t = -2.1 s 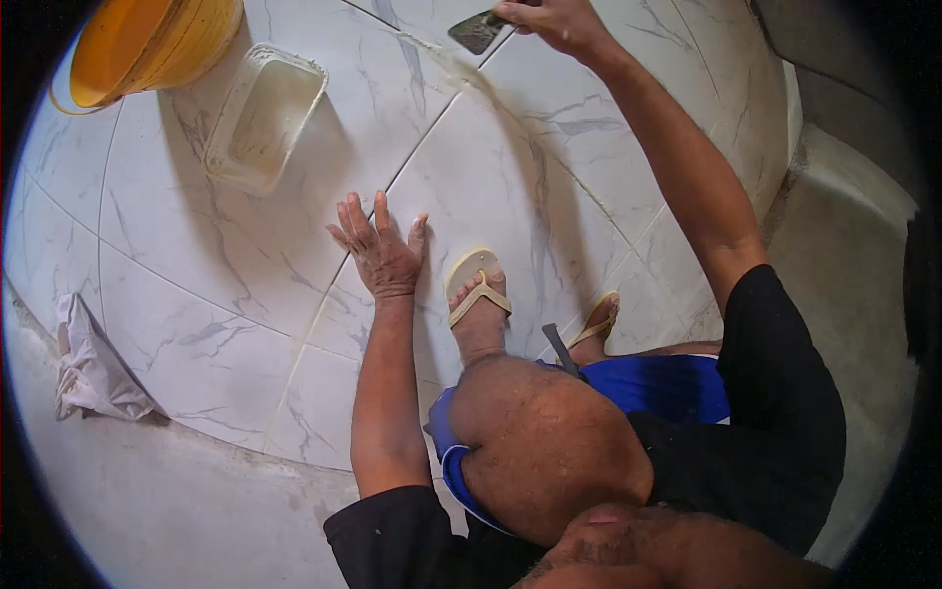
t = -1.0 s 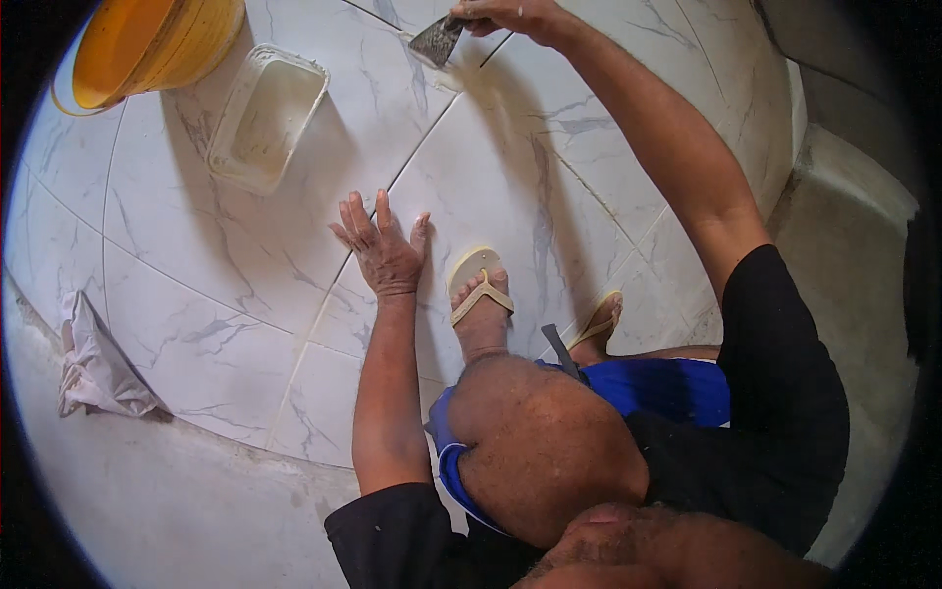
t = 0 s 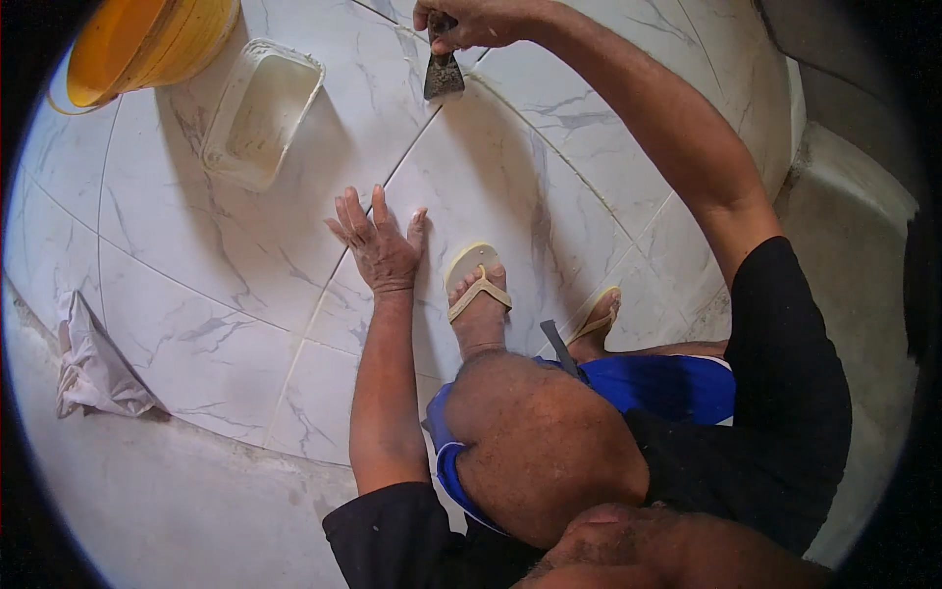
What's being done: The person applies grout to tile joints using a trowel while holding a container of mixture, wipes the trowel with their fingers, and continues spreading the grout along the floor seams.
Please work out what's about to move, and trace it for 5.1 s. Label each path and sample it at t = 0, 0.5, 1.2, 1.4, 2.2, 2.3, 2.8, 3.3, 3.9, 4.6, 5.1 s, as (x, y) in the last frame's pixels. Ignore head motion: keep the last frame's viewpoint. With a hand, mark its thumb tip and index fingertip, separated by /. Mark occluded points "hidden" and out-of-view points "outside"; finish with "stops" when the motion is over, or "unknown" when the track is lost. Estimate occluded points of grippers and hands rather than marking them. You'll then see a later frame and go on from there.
small metal trowel with dark handle: (443, 62) (418, 73) (449, 58) (487, 95) (488, 107) (496, 105) (482, 92) (459, 104) (522, 144) (547, 196) (545, 208)
white rectangular plastic container: (263, 115) (263, 115) (263, 115) (263, 115) (263, 115) (263, 115) (263, 115) (263, 115) (257, 116) (354, 132) (372, 128)
right hand: (439, 44)/(425, 25) (412, 58)/(390, 41) (448, 57)/(434, 33) (512, 114)/(514, 104) (515, 129)/(507, 109) (518, 126)/(512, 107) (501, 112)/(499, 91) (467, 136)/(467, 125) (523, 158)/(525, 141) (557, 208)/(553, 194) (555, 221)/(548, 205)

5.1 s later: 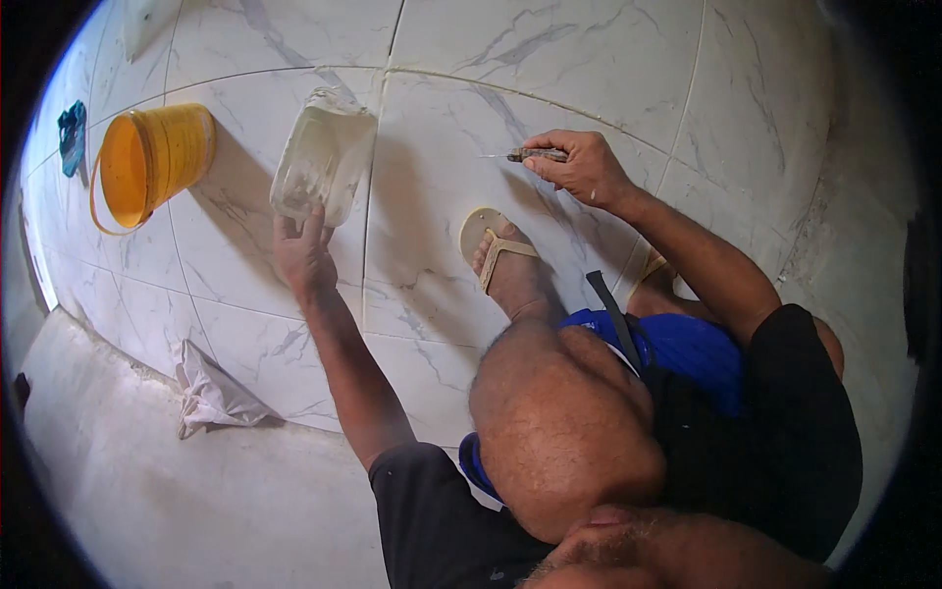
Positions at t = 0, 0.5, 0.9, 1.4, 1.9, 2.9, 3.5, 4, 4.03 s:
small metal trowel with dark handle: (521, 155) (520, 158) (522, 158) (517, 161) (512, 160) (506, 160) (499, 162) stops
white rectangular plastic container: (322, 159) (322, 158) (321, 165) (318, 186) (320, 208) (318, 232) (318, 244) (320, 252) (320, 252)
left hand: (317, 203)/(299, 190) (311, 205)/(289, 191) (313, 213)/(289, 197) (314, 231)/(291, 217) (322, 251)/(295, 236) (326, 273)/(303, 258) (331, 284)/(304, 269) (332, 292)/(306, 276) (332, 292)/(306, 277)
right hand: (532, 163)/(529, 150) (530, 168)/(525, 154) (530, 165)/(526, 148) (528, 170)/(523, 156) (521, 168)/(518, 153) (515, 169)/(513, 153) (508, 170)/(505, 153) stops

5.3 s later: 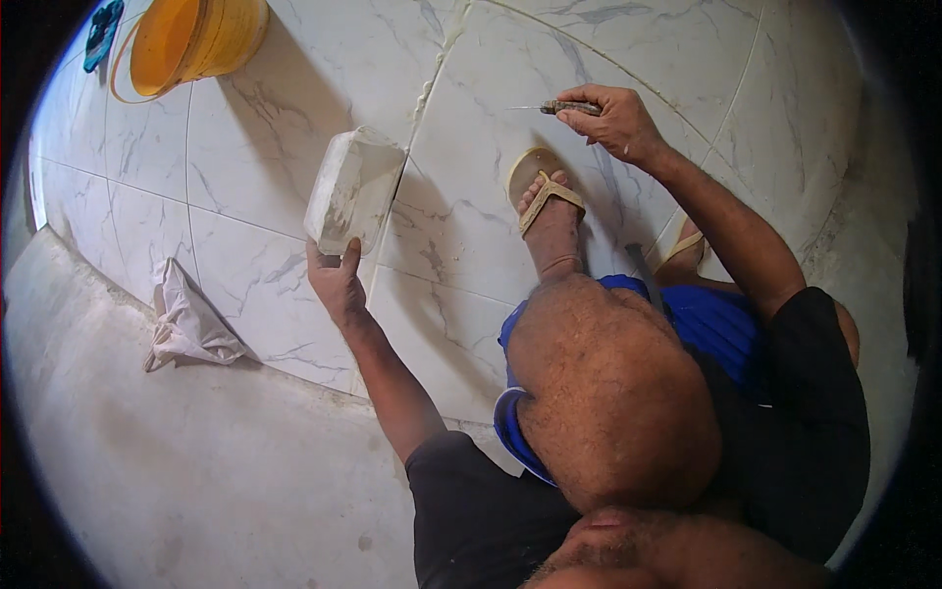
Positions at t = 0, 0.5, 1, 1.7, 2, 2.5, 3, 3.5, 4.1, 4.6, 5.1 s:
small metal trowel with dark handle: (553, 107) (547, 106) (541, 107) (537, 104) (534, 104) (520, 117) (416, 161) (410, 155) (399, 202) (389, 225) (424, 120)
white rectangular plastic container: (355, 191) (351, 207) (349, 219) (346, 235) (346, 240) (303, 208) (282, 174) stops
right hand: (563, 115)/(560, 103) (556, 114)/(554, 100) (551, 114)/(549, 101) (547, 111)/(545, 98) (543, 111)/(541, 98) (534, 124)/(526, 105) (443, 158)/(421, 156) (428, 139)/(413, 142) (416, 188)/(400, 193) (416, 217)/(397, 224) (456, 109)/(434, 112)

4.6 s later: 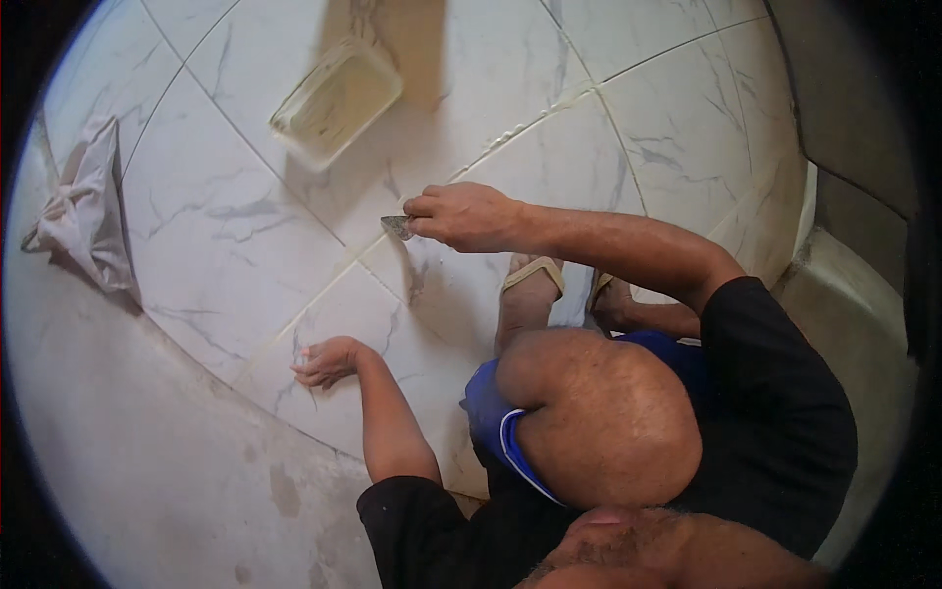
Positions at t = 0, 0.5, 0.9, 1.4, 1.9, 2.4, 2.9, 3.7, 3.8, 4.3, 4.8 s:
small metal trowel with dark handle: (405, 225) (511, 154) (531, 146) (491, 161) (601, 97) (618, 91) (628, 90) (618, 128) (613, 111) (604, 117) (593, 79)
right hand: (438, 232)/(414, 228) (542, 164)/(526, 155) (565, 157)/(546, 148) (524, 173)/(501, 163) (622, 111)/(614, 97) (637, 104)/(630, 90) (644, 106)/(641, 92) (625, 156)/(630, 139) (621, 140)/(626, 125) (617, 147)/(621, 129) (603, 105)/(606, 92)

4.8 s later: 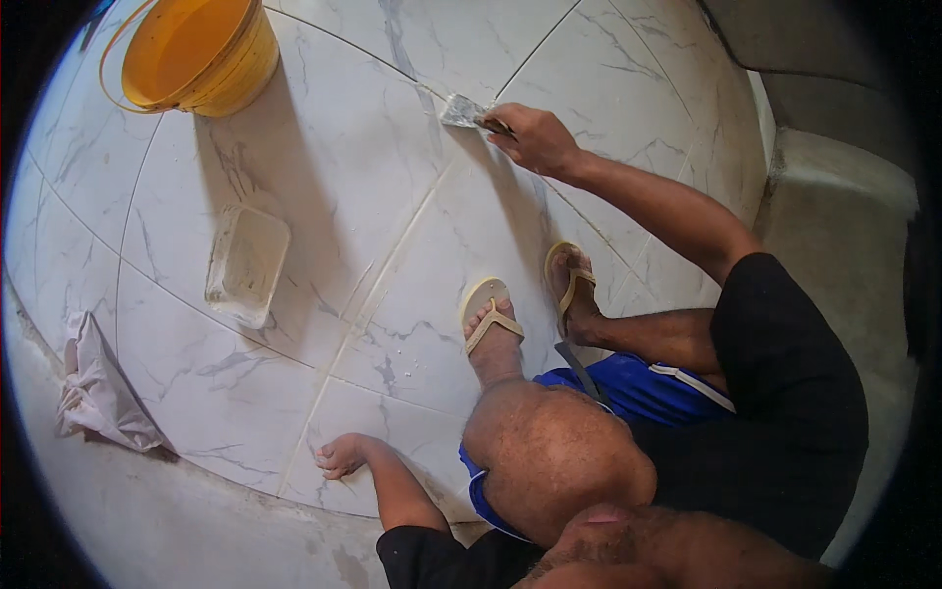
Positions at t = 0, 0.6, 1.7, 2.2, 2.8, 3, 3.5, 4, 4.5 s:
small metal trowel with dark handle: (473, 116) (519, 106) (519, 102) (533, 104) (537, 133) (518, 109) (532, 104) (539, 117) (525, 111)
right hand: (492, 139)/(490, 123) (546, 110)/(532, 99) (541, 117)/(534, 101) (550, 120)/(542, 102) (554, 150)/(548, 136) (534, 130)/(531, 114) (550, 125)/(545, 110) (555, 133)/(551, 116) (542, 130)/(537, 112)

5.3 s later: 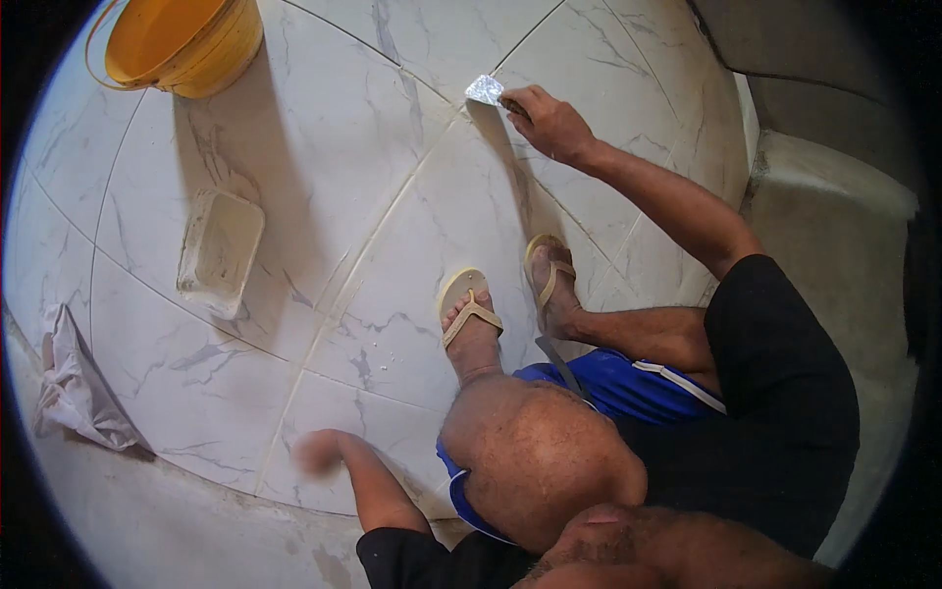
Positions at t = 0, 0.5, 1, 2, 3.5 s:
small metal trowel with dark handle: (495, 94) (484, 103) (508, 94) (514, 88) (523, 81)
right hand: (510, 117)/(507, 100) (505, 123)/(498, 105) (524, 114)/(521, 97) (529, 108)/(529, 90) (537, 100)/(535, 84)

